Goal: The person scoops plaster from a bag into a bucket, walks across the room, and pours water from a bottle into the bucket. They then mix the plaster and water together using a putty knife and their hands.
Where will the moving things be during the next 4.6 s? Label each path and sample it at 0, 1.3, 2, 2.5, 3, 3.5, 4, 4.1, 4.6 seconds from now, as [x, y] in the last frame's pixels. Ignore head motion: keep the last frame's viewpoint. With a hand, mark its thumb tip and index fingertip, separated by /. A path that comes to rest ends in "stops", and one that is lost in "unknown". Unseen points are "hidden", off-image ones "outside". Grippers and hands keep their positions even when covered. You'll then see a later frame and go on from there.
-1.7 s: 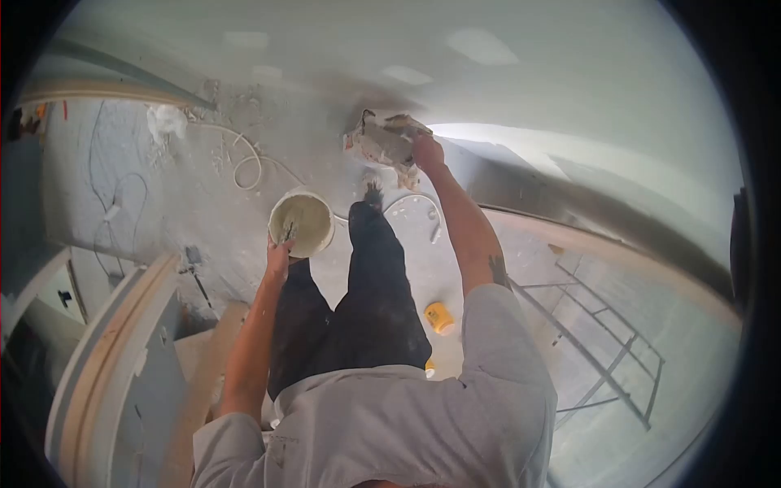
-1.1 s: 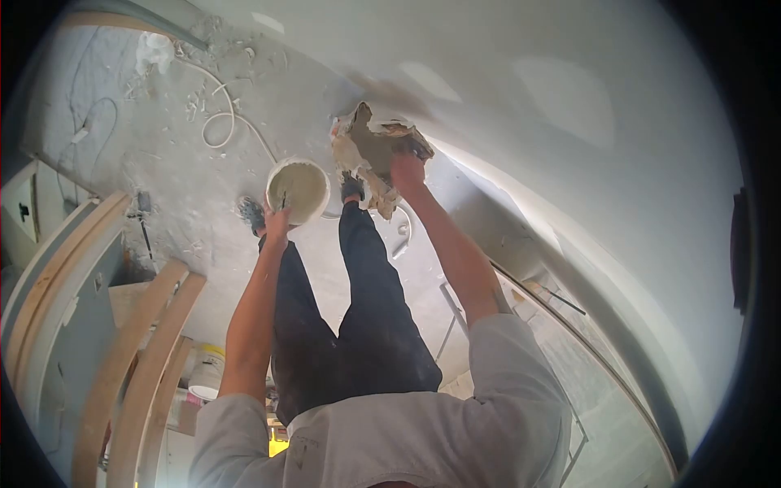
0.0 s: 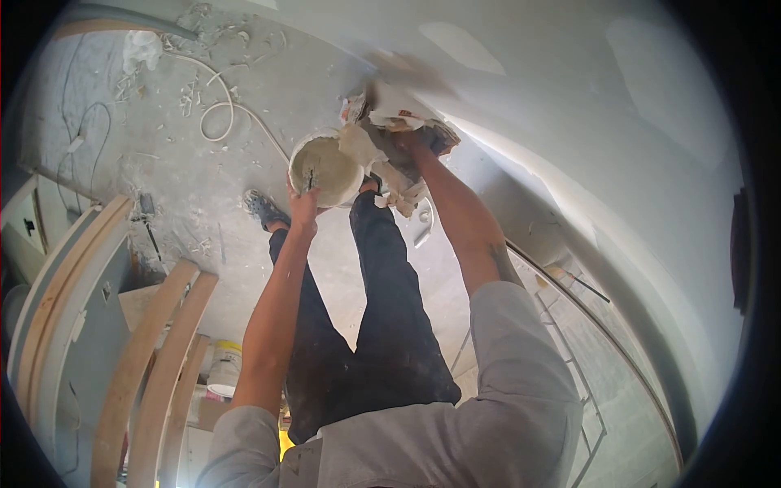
small white plaster bucket: [326, 171] [315, 181] [315, 182] [331, 183] [329, 188] [307, 179] [320, 176] [324, 179] [331, 188]
wide putty knife: hidden [409, 148] [422, 137] [440, 153] [438, 174] [340, 189] [445, 168] [439, 154] [423, 151]
narrow plaster-coated mixing tool: [310, 178] [299, 190] [297, 192] [313, 191] [312, 196] [287, 193] [303, 186] [308, 188] [317, 200]
left hand: [319, 187]/[297, 166] [306, 199]/[288, 182] [305, 201]/[289, 178] [321, 201]/[302, 177] [320, 207]/[300, 180] [297, 198]/[276, 168] [312, 195]/[293, 170] [317, 195]/[299, 173] [325, 204]/[310, 189]
right hand: [386, 132]/[384, 122] [412, 98]/[398, 94] [437, 133]/[424, 120] [454, 159]/[449, 145] [453, 190]/[448, 169] [348, 208]/[359, 187] [458, 191]/[456, 174] [437, 165]/[430, 152] [390, 115]/[392, 99]

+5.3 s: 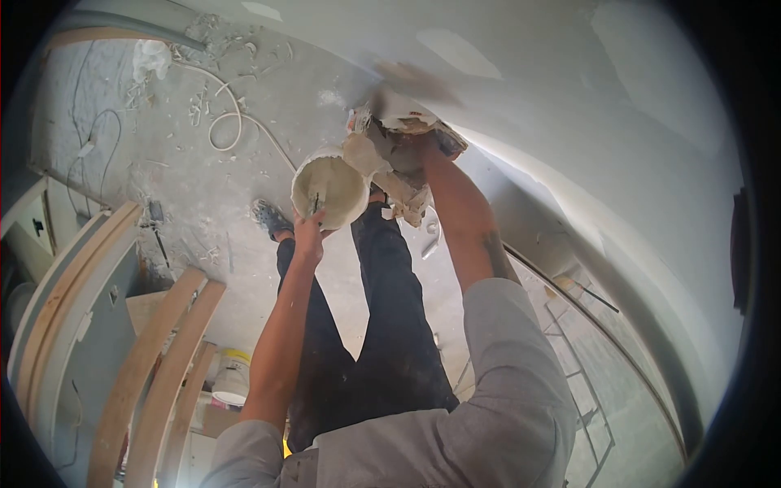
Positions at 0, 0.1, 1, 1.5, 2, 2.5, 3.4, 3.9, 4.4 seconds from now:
small white plaster bucket: [330, 190] [329, 192] [335, 198] [320, 215] [162, 240] [33, 256] hidden hidden hidden
wide putty knife: [413, 157] [412, 157] [449, 160] [443, 193] [131, 285] [11, 297] hidden hidden hidden
narrow plaster-coated mixing tool: [317, 201] [316, 203] [320, 210] [301, 230] hidden hidden hidden hidden hidden
left hand: [324, 209]/[307, 193] [324, 210]/[306, 194] [326, 221]/[307, 199] [309, 238]/[292, 212] [158, 270]/[141, 231] [38, 280]/[36, 264] unknown
right hand: [390, 129]/[390, 117] [394, 128]/[392, 117] [458, 164]/[452, 151] [457, 205]/[450, 187] [147, 302]/[134, 279] [15, 298]/[5, 292] unknown

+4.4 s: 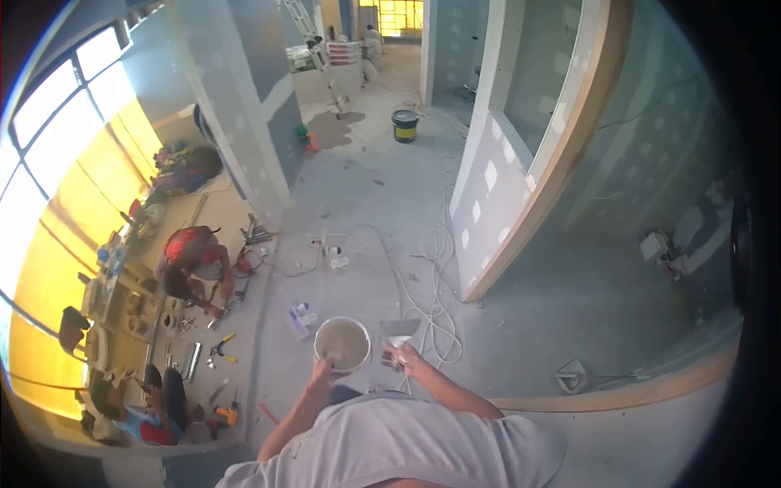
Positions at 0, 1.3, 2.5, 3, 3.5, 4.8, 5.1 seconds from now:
small white plaster bucket: [343, 345] [431, 152] [457, 114] [476, 106] [504, 93] [522, 80] [518, 76]
wide putty knife: [399, 333] [454, 147] [470, 112] [486, 106] [510, 91] [531, 78] [527, 74]
narrow plaster-coated mixing tool: hidden [420, 143] [448, 104] [470, 96] [498, 84] [518, 74] [514, 71]
left hand: [337, 360]/[330, 344] [344, 15]/[342, 7] [394, 11]/[396, 7] [405, 87]/[408, 87] [438, 90]/[438, 90] [512, 81]/[512, 84] [503, 82]/[503, 85]
right hand: [386, 344]/[387, 346] [438, 149]/[441, 151] [458, 112]/[459, 114] [476, 103]/[477, 106] [503, 91]/[504, 92] [525, 78]/[526, 79] [522, 74]/[522, 75]

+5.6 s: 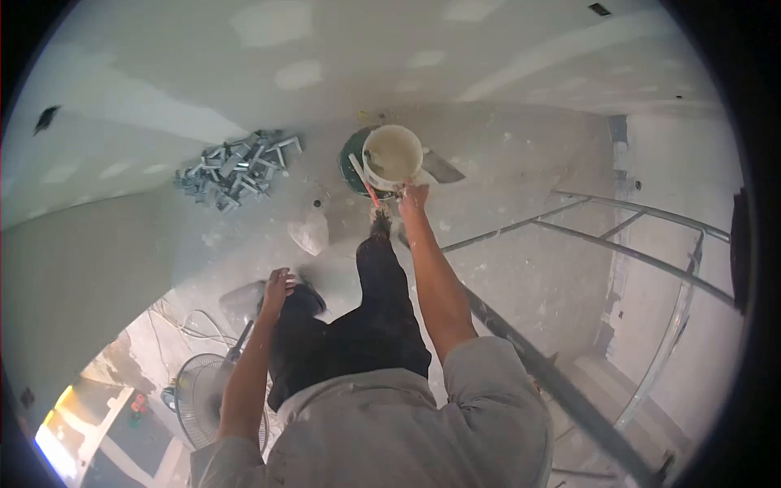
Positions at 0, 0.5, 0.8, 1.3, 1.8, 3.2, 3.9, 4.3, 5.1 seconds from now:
wide putty knife: [438, 171] [431, 168] [437, 178] [425, 186] [414, 187] [408, 177] [400, 175] [398, 178] [405, 179]
narrow plaster-coated mixing tool: [372, 160] [376, 152] [379, 152] [387, 146] [385, 167] [389, 174] [380, 173] [382, 170] [386, 167]
left hand: [285, 267]/[288, 266] [352, 190]/[351, 187] [375, 158]/[375, 144] [385, 155]/[381, 144] [379, 175]/[374, 179] [392, 196]/[386, 198] [382, 197]/[378, 199] [383, 193]/[376, 194] [385, 193]/[379, 191]
right hand: [403, 175]/[415, 176] [402, 171]/[409, 168] [415, 186]/[418, 186] [420, 206]/[425, 203] [416, 208]/[421, 196] [406, 191]/[410, 183] [403, 190]/[406, 178] [397, 184]/[403, 177] [405, 187]/[409, 178]

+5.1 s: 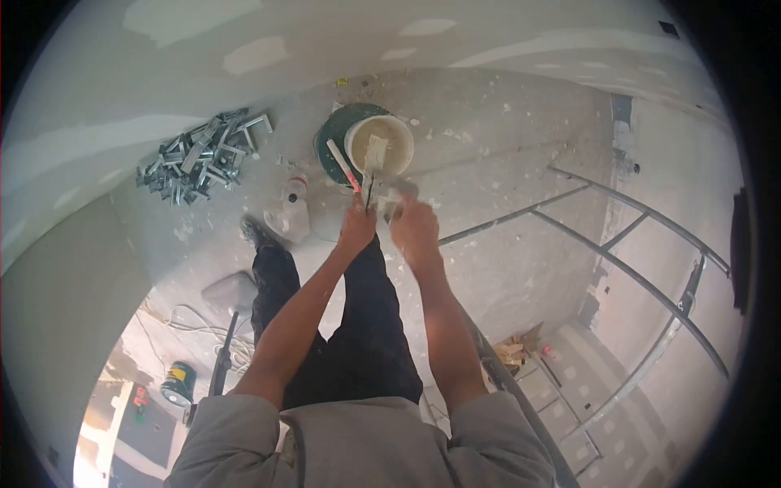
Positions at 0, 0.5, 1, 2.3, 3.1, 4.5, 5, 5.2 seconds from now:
wide putty knife: [397, 192] [397, 178] [392, 181] [398, 195] [384, 202] [405, 155] [406, 162] [414, 162]
left hand: [371, 201]/[363, 197] [370, 213]/[364, 213] [370, 206]/[360, 197] [377, 186]/[374, 186] [381, 205]/[367, 194] [364, 208]/[351, 194] [373, 202]/[360, 184] [366, 199]/[351, 181]
right hand: [397, 203]/[401, 189] [397, 197]/[401, 182] [391, 199]/[394, 190] [412, 225]/[410, 205] [393, 225]/[392, 206] [416, 194]/[420, 164] [403, 200]/[419, 173] [411, 204]/[429, 175]

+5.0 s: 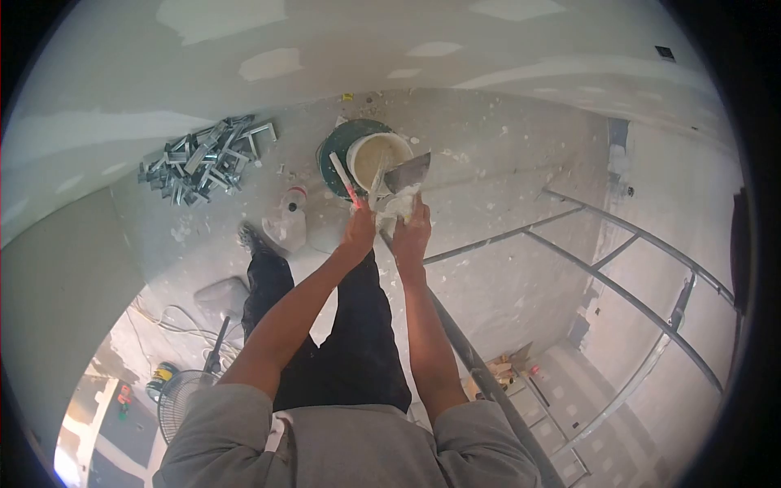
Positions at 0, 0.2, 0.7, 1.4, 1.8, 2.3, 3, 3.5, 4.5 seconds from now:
wide putty knife: [406, 178] [414, 178] [409, 189] [410, 174] [416, 192] [417, 358] [438, 413] [433, 422] [423, 441]
narrow plaster-coated mixing tool: [376, 181] [370, 179] [370, 183] [365, 189] [351, 188] [324, 283] outside [638, 379] hidden
left hand: [372, 215]/[361, 197] [366, 211]/[352, 193] [355, 214]/[348, 188] [354, 220]/[342, 194] [336, 229]/[324, 204] [278, 325]/[270, 280] outside [629, 379]/[649, 371] outside
right hand: [402, 215]/[419, 189] [409, 218]/[428, 191] [409, 220]/[419, 199] [409, 210]/[418, 189] [410, 223]/[422, 205] [399, 384]/[425, 371] [422, 424]/[432, 414] [449, 456]/[454, 448] [429, 448]/[429, 435]

